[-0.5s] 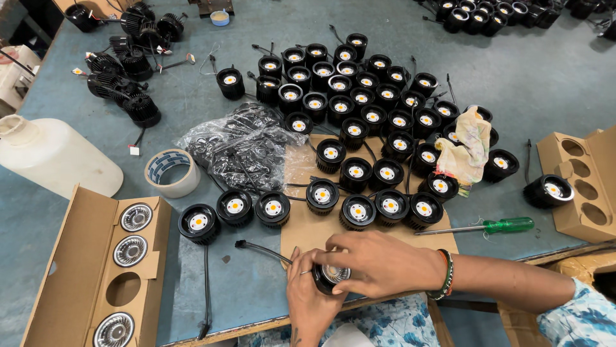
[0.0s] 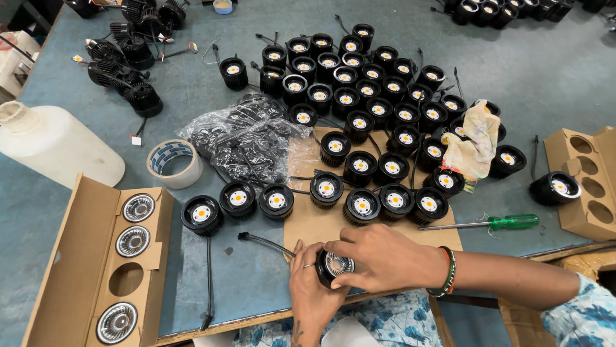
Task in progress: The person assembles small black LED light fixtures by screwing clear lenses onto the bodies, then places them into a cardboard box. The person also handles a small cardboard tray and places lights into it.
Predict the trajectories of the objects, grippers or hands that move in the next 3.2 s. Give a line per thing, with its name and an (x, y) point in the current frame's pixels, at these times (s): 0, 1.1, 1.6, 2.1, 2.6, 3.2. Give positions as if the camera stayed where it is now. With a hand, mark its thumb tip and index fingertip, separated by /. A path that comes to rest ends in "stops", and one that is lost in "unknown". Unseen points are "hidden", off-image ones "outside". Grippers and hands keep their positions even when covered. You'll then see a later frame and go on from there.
left hand: (349, 275)/(322, 244) (360, 284)/(341, 259) (353, 274)/(332, 252) (344, 261)/(324, 244) (344, 274)/(323, 247) (351, 283)/(333, 258)
right hand: (340, 286)/(330, 248) (338, 292)/(341, 265) (351, 228)/(338, 217) (330, 256)/(335, 238) (329, 273)/(336, 256) (338, 289)/(337, 263)

